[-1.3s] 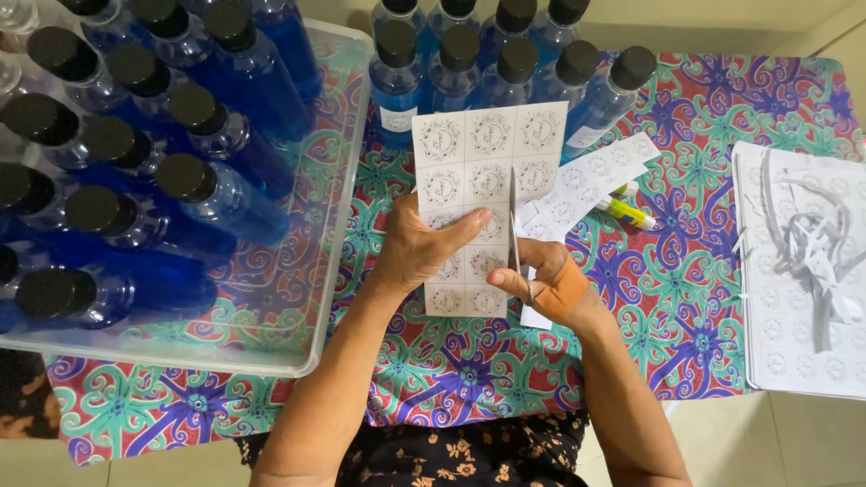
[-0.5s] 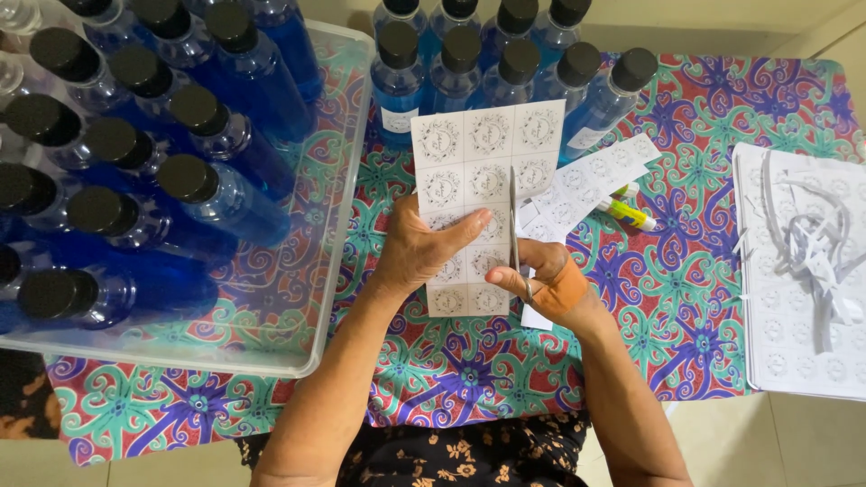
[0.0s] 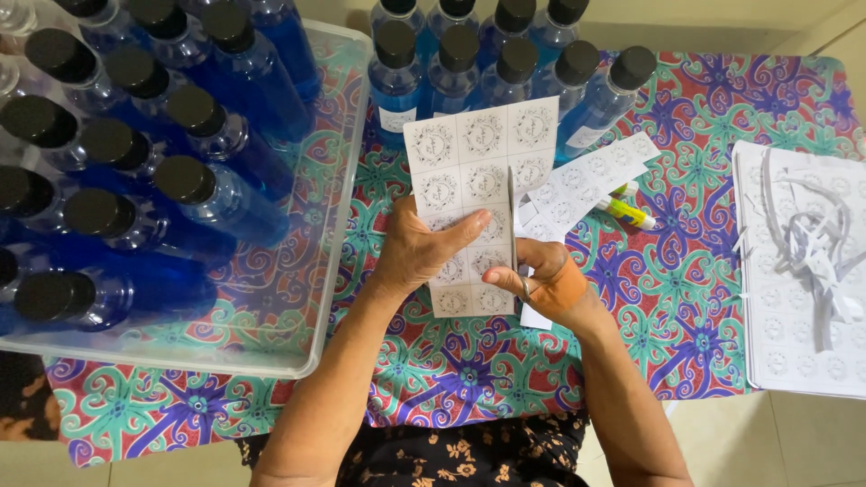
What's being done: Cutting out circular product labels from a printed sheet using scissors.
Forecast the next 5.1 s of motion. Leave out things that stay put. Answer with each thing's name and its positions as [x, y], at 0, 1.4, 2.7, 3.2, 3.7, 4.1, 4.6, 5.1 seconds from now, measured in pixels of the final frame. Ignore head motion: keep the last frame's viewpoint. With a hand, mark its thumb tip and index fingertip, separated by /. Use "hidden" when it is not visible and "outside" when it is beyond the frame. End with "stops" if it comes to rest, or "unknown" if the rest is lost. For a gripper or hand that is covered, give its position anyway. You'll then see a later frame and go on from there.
metal scissors: [514, 243] [525, 238] [533, 235] [531, 233] [528, 231] [541, 234] stops
printed label sheet: [474, 210] [486, 226] [489, 236] [487, 235] [486, 235] [490, 243] stops
left hand: [491, 219]/[484, 195] [504, 233]/[500, 206] [507, 242]/[508, 217] [507, 239]/[506, 214] [507, 239]/[506, 213] [512, 246]/[511, 223] [520, 251]/[516, 230] [518, 250]/[515, 227]
right hand: [491, 273]/[493, 270] [490, 263]/[488, 262] [494, 257]/[490, 261] [492, 251]/[484, 255] [496, 256]/[489, 254] [501, 252]/[493, 250] stops

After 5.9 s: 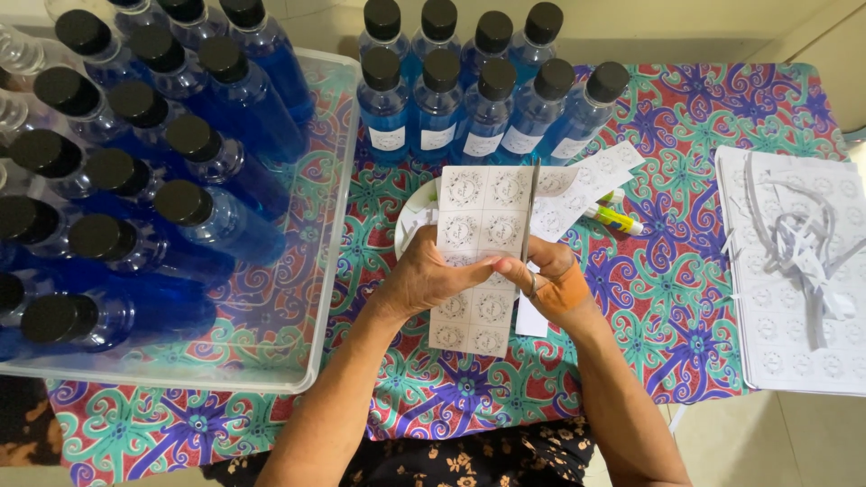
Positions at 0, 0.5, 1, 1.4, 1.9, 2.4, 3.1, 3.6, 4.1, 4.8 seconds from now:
metal scissors: [526, 239] [524, 239] [536, 238] [535, 237] [552, 226] [556, 219] [575, 211] [576, 213] [495, 270] [507, 262]
printed label sheet: [479, 258] [476, 259] [481, 269] [481, 270] [426, 206] [444, 144] [512, 201] [505, 138] [443, 104] [445, 111]
left hand: [504, 259]/[507, 234] [502, 263]/[501, 237] [509, 272]/[505, 254] [514, 271]/[511, 253] [456, 187]/[422, 166] [477, 222]/[477, 208] [479, 229]/[485, 217] [484, 231]/[486, 231] [433, 193]/[437, 192] [461, 211]/[455, 210]
right hand: [488, 259]/[487, 265] [488, 258]/[487, 262] [494, 254]/[492, 256] [495, 249]/[494, 258] [507, 252]/[504, 241] [499, 249]/[509, 266] [519, 226]/[525, 219] [523, 223]/[524, 216] [476, 321]/[480, 316] [479, 312]/[474, 287]

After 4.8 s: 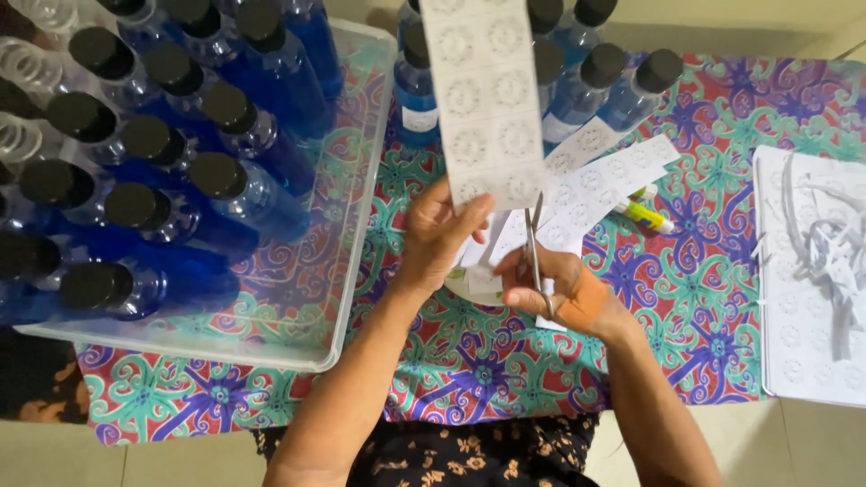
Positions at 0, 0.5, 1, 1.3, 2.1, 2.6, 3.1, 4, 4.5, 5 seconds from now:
metal scissors: [534, 254] [604, 196] [676, 184] [698, 228] [693, 250] [696, 248] [699, 256] [642, 288] [660, 284] [551, 282]
printed label sheet: [487, 95] [453, 91] [454, 90] [450, 80] [471, 133] [460, 170] [458, 166] [460, 165] [459, 165] [454, 154]
narrow strip of printed labels: [558, 176] [568, 197] [602, 208] [659, 151] stops
left hand: [495, 200]/[488, 198] [476, 195]/[469, 192] [476, 192]/[469, 187] [477, 184]/[469, 182] [491, 238]/[487, 246] [462, 266]/[469, 261] [461, 262]/[470, 254] [460, 259]/[469, 254] stops
right hand: [504, 303]/[498, 277] [548, 200]/[569, 178] [604, 189]/[617, 185] [658, 219]/[687, 205] [651, 233]/[671, 226] [657, 239]/[667, 229] [679, 235]/[720, 222] [603, 281]/[638, 247] [613, 273]/[633, 247] [522, 303]/[523, 292]

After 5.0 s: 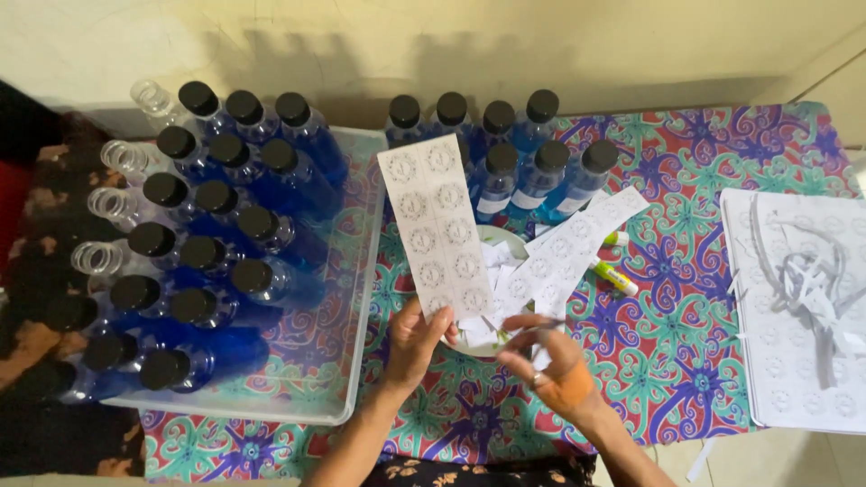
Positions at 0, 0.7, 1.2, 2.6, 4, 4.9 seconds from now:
printed label sheet: [437, 230] [487, 209] [505, 221] [496, 214] [504, 221] [503, 231]
left hand: [448, 313]/[456, 309] [490, 288]/[498, 275] [510, 293]/[516, 293] [509, 293]/[512, 279] [514, 289]/[518, 276] [508, 284]/[511, 272]
right hand: [503, 354]/[505, 342] [505, 398]/[492, 371] [497, 391]/[495, 360] [493, 373]/[494, 360] [498, 374]/[500, 361] [499, 377]/[501, 369]

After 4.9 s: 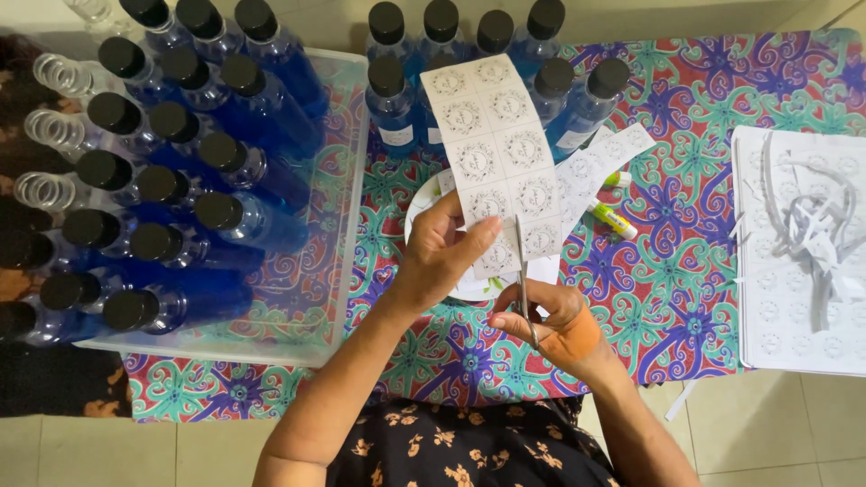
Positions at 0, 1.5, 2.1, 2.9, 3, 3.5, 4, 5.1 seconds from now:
printed label sheet: [497, 158] [506, 168] [511, 192] [512, 188] [512, 187] [517, 193] stops
left hand: [500, 218]/[505, 206] [507, 226]/[510, 221] [505, 238]/[512, 231] [511, 232]/[514, 230] [512, 231]/[513, 228] [511, 241]/[507, 242] [514, 242]/[507, 243] [514, 229]/[509, 235]
right hand: [489, 319]/[492, 311] [492, 313]/[495, 302] [492, 329]/[503, 318] [504, 322]/[510, 314] [501, 320]/[507, 314] stops

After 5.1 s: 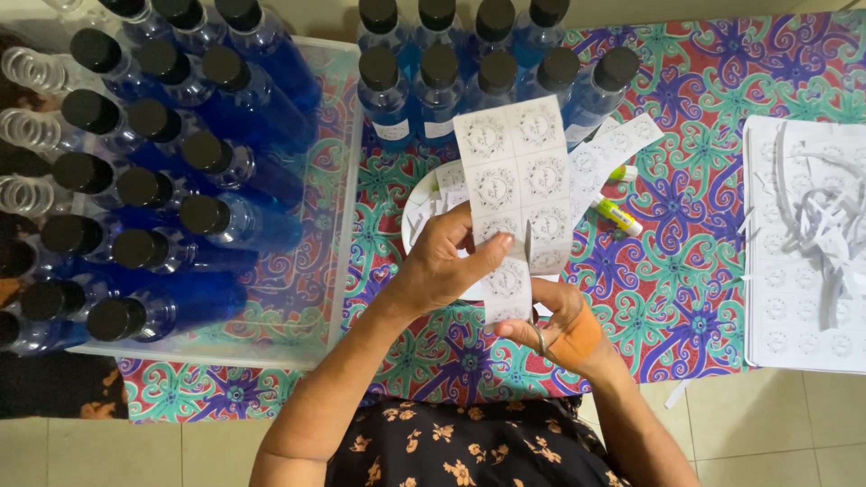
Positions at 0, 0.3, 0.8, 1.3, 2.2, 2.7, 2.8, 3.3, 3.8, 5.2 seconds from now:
printed label sheet: [517, 203] [516, 202] [516, 202] [509, 208] [517, 221] [508, 222] [508, 222] [517, 243] [517, 247] [522, 257]
left hand: [516, 234]/[510, 240] [518, 237]/[513, 238] [516, 239]/[511, 240] [512, 228]/[510, 227] [517, 244]/[505, 248] [513, 226]/[513, 228] [511, 227]/[512, 231] [518, 244]/[518, 247] [521, 244]/[515, 252] [527, 248]/[515, 255]

